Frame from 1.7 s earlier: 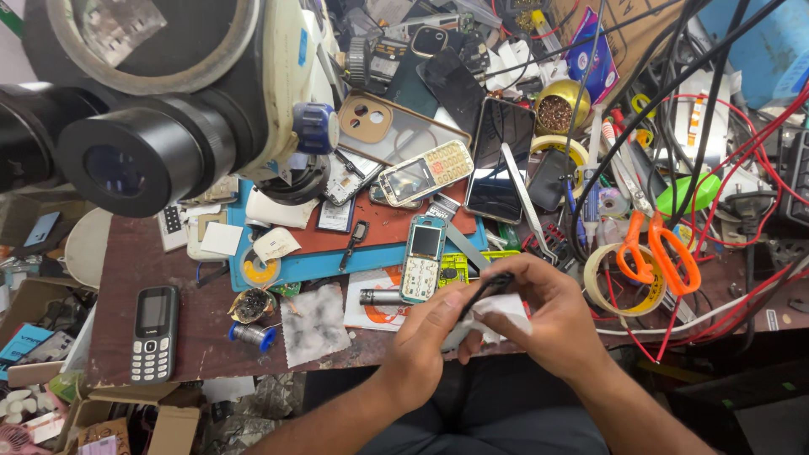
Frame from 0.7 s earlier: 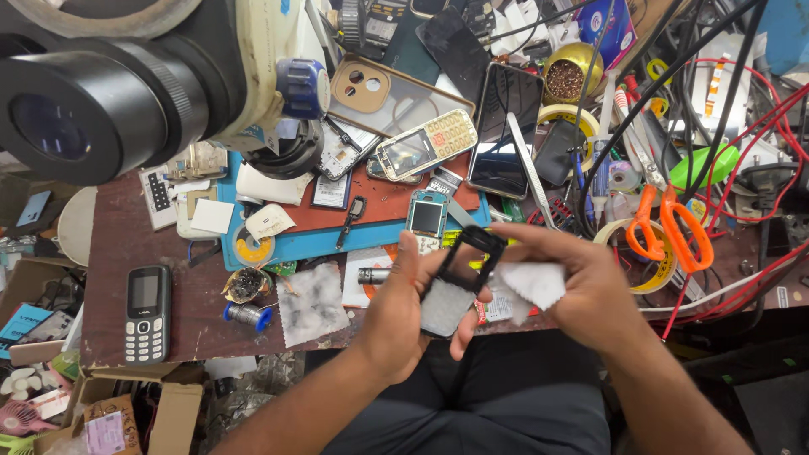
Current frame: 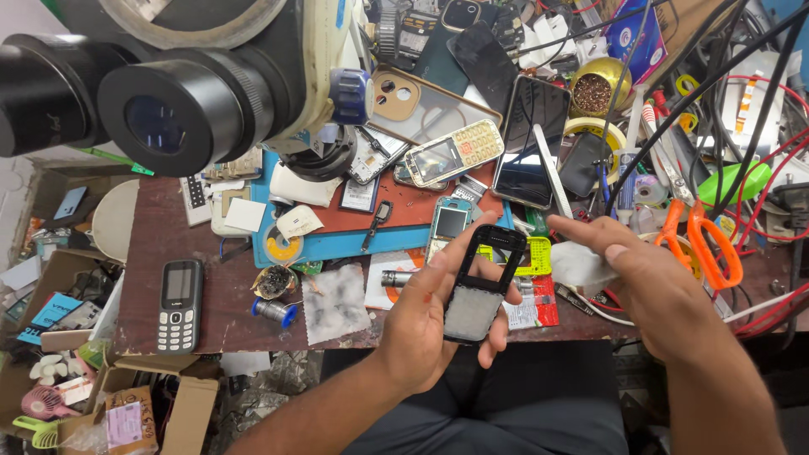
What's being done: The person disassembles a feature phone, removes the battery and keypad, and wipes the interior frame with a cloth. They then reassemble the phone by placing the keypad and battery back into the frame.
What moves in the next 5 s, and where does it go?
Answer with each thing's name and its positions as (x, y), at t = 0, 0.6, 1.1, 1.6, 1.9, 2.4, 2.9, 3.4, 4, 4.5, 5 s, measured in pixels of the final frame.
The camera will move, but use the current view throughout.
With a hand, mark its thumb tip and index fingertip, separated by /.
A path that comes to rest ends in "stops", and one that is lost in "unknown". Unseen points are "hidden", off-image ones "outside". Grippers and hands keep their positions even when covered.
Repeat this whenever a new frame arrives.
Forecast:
black phone front frame with keypad: (483, 286) (490, 292) (504, 306) (490, 313) (493, 322) (506, 322) (532, 386) (533, 328) (523, 327) (513, 326) (521, 324)
white cleaning cloth: (582, 265) (564, 282) (540, 295) (534, 286) (520, 281) (790, 284) (724, 317) (586, 366) (536, 331) (534, 342) (590, 299)
left hand: (432, 249)/(490, 217) (457, 271)/(492, 220) (486, 296)/(498, 231) (476, 291)/(494, 234) (487, 289)/(522, 248) (464, 302)/(517, 250) (474, 396)/(542, 318) (527, 362)/(493, 305) (536, 372)/(537, 350) (517, 366)/(524, 354) (523, 348)/(518, 356)
right hand: (602, 250)/(558, 229) (589, 309)/(590, 288) (523, 311)/(545, 239) (521, 299)/(534, 247) (520, 291)/(523, 253) (785, 268)/(782, 261) (757, 326)/(766, 290) (615, 360)/(626, 337) (553, 333)/(554, 283) (534, 335)/(544, 258) (572, 297)/(590, 256)

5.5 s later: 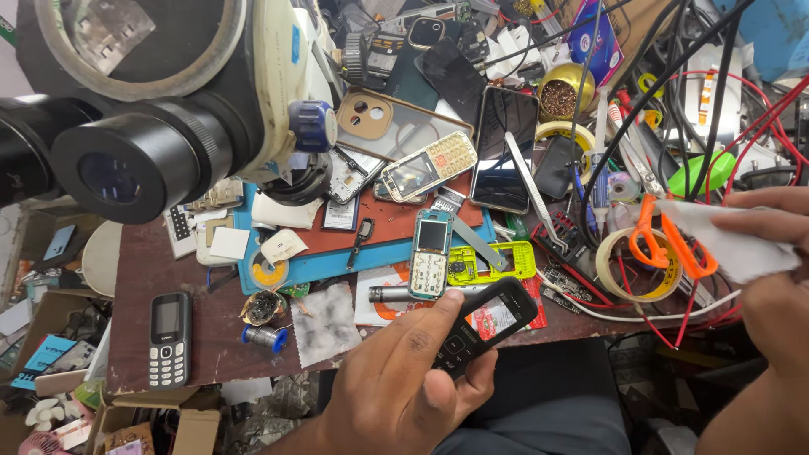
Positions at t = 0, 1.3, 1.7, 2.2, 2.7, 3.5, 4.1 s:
black phone front frame with keypad: (478, 330) (496, 332) (515, 317) (492, 333) (505, 351) (468, 311) (451, 293)
white cleaning cloth: (731, 240) (547, 328) (530, 334) (569, 282) (512, 335) (559, 372) (548, 322)
left hand: (495, 349)/(424, 370) (503, 357)/(512, 419) (507, 359)/(521, 397) (503, 355)/(444, 409) (516, 373)/(453, 438) (500, 417)/(491, 401) (418, 280)/(450, 265)
right hand: (723, 234)/(727, 226) (509, 337)/(521, 284) (506, 328)/(523, 286) (551, 287)/(522, 266) (514, 350)/(522, 360) (559, 350)/(541, 354) (547, 331)/(549, 290)

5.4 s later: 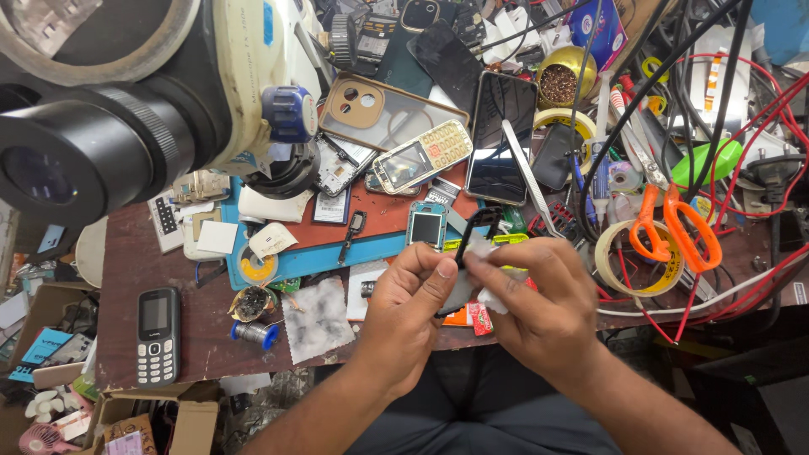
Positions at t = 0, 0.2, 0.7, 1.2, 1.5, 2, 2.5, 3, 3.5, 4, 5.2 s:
black phone front frame with keypad: (468, 259) (469, 260) (455, 253) (456, 251) (460, 256) (463, 260) (468, 261) (483, 270) (468, 268) (478, 280) (473, 278)
white cleaning cloth: (490, 276) (492, 277) (554, 225) (529, 228) (543, 232) (579, 267) (541, 262) (515, 295) (488, 296) (499, 303) (495, 299)
left hand: (444, 266)/(452, 271) (450, 265)/(452, 273) (416, 247)/(439, 248) (420, 251)/(426, 242) (426, 258)/(436, 241) (430, 258)/(437, 242) (436, 262)/(443, 244) (474, 292)/(482, 236) (458, 287)/(457, 220) (473, 304)/(455, 222) (464, 307)/(438, 218)
right hand: (490, 287)/(474, 254) (490, 287)/(470, 255) (573, 219)/(573, 202) (551, 242)/(554, 202) (549, 237)/(568, 184) (592, 264)/(601, 221) (532, 279)/(549, 233) (515, 297)/(572, 266) (511, 296)/(515, 269) (505, 305)/(537, 285) (509, 305)/(508, 269)

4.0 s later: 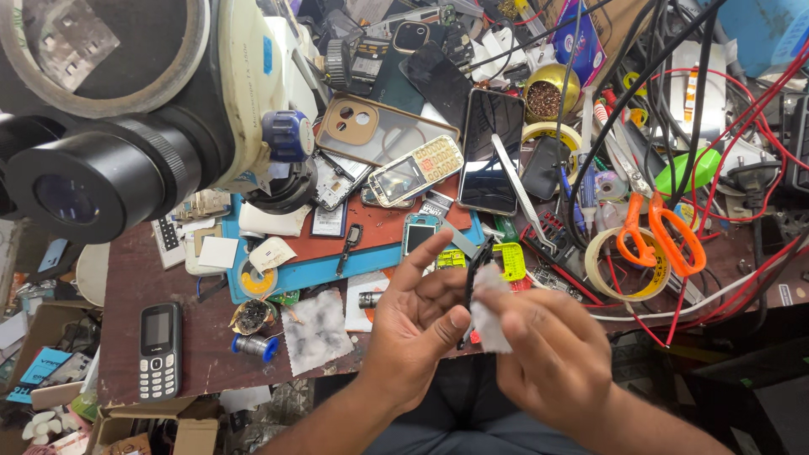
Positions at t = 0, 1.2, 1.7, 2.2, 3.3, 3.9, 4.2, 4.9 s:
black phone front frame with keypad: (471, 288) (466, 287) (468, 287) (463, 279) (459, 283) (460, 285) (461, 286) (453, 285)
white cleaning cloth: (490, 310) (487, 306) (496, 296) (490, 302) (487, 307) (482, 286) (486, 284) (478, 297)
left hand: (467, 311)/(448, 233) (458, 315)/(432, 229) (462, 309)/(433, 225) (455, 301)/(425, 221) (452, 306)/(425, 224) (453, 310)/(426, 223) (455, 312)/(426, 222) (440, 310)/(418, 225)
right hand: (498, 312)/(523, 290) (502, 312)/(497, 276) (509, 302)/(583, 268) (497, 300)/(536, 258) (477, 315)/(498, 283) (467, 343)/(540, 292) (460, 363)/(537, 303) (461, 357)/(526, 301)

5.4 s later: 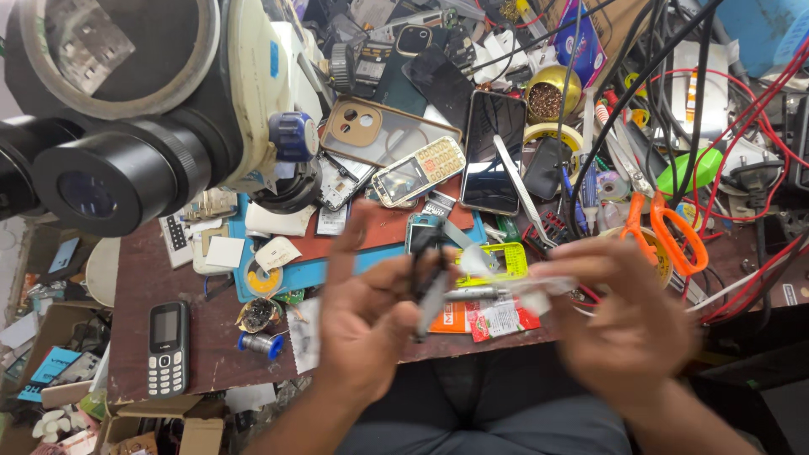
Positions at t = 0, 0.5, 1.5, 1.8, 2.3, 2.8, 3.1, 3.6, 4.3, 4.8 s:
black phone front frame with keypad: (429, 278) (356, 352) (468, 404) (466, 404) (461, 401) (456, 394) (457, 392) (430, 338) (443, 317) (461, 291)
white cleaning cloth: (525, 286) (672, 262) (611, 270) (605, 274) (598, 277) (597, 276) (597, 275) (591, 282) (521, 345) (603, 283)
left hand: (409, 308)/(362, 201) (314, 383)/(343, 224) (426, 429)/(490, 367) (423, 424)/(490, 361) (414, 411)/(495, 351) (409, 405)/(491, 348) (408, 399)/(493, 341) (385, 350)/(461, 272) (434, 351)/(446, 252) (471, 317)/(412, 271)
right hand: (546, 275)/(573, 250) (726, 239)/(718, 216) (623, 235)/(624, 209) (608, 237)/(608, 213) (598, 239)/(597, 218) (591, 242)/(592, 223) (590, 242)/(591, 221) (597, 245)/(601, 216) (543, 355)/(548, 341) (629, 260)/(643, 230)

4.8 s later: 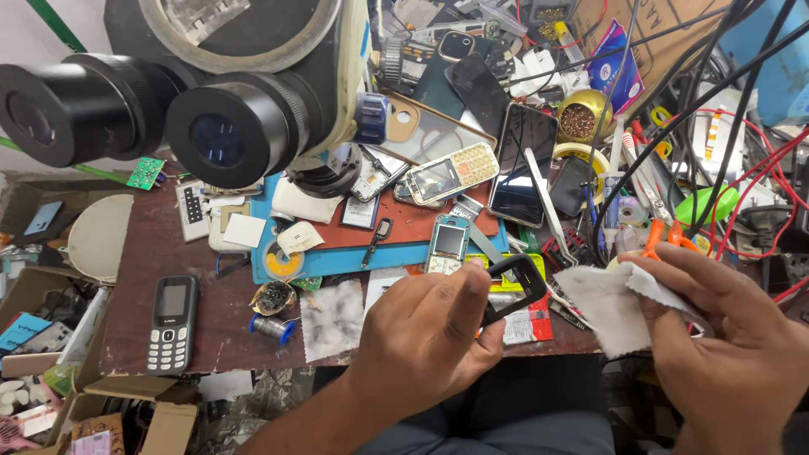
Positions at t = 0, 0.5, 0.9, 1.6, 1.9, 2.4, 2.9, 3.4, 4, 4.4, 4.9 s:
black phone front frame with keypad: (503, 293) (492, 304) (482, 313) (487, 300) (362, 275) (410, 257) (430, 247) (430, 267) (411, 262) (417, 267) (444, 292)
white cleaning cloth: (619, 303) (510, 290) (519, 301) (582, 273) (624, 258) (558, 182) (558, 182) (558, 182) (558, 182) (545, 264) (531, 301)
teal phone body with exposed circuit board: (446, 250) (446, 250) (446, 250) (446, 250) (446, 250) (446, 250) (462, 254) (484, 281) (476, 281) (483, 285) (507, 321)
left hand: (498, 322)/(474, 266) (496, 335)/(465, 321) (488, 339)/(466, 328) (480, 333)/(432, 309) (382, 321)/(286, 244) (431, 269)/(401, 191) (437, 270)/(414, 201) (444, 288)/(467, 237) (424, 279)/(457, 241) (432, 277)/(466, 245) (454, 302)/(492, 261)
right hand: (654, 283)/(672, 255) (517, 372)/(505, 328) (545, 436)/(532, 328) (589, 315)/(594, 301) (589, 251)/(603, 236) (477, 279)/(483, 262) (469, 278)/(477, 275) (499, 309)/(494, 301) (580, 217)/(571, 203) (597, 233)/(574, 236) (551, 304)/(535, 283)

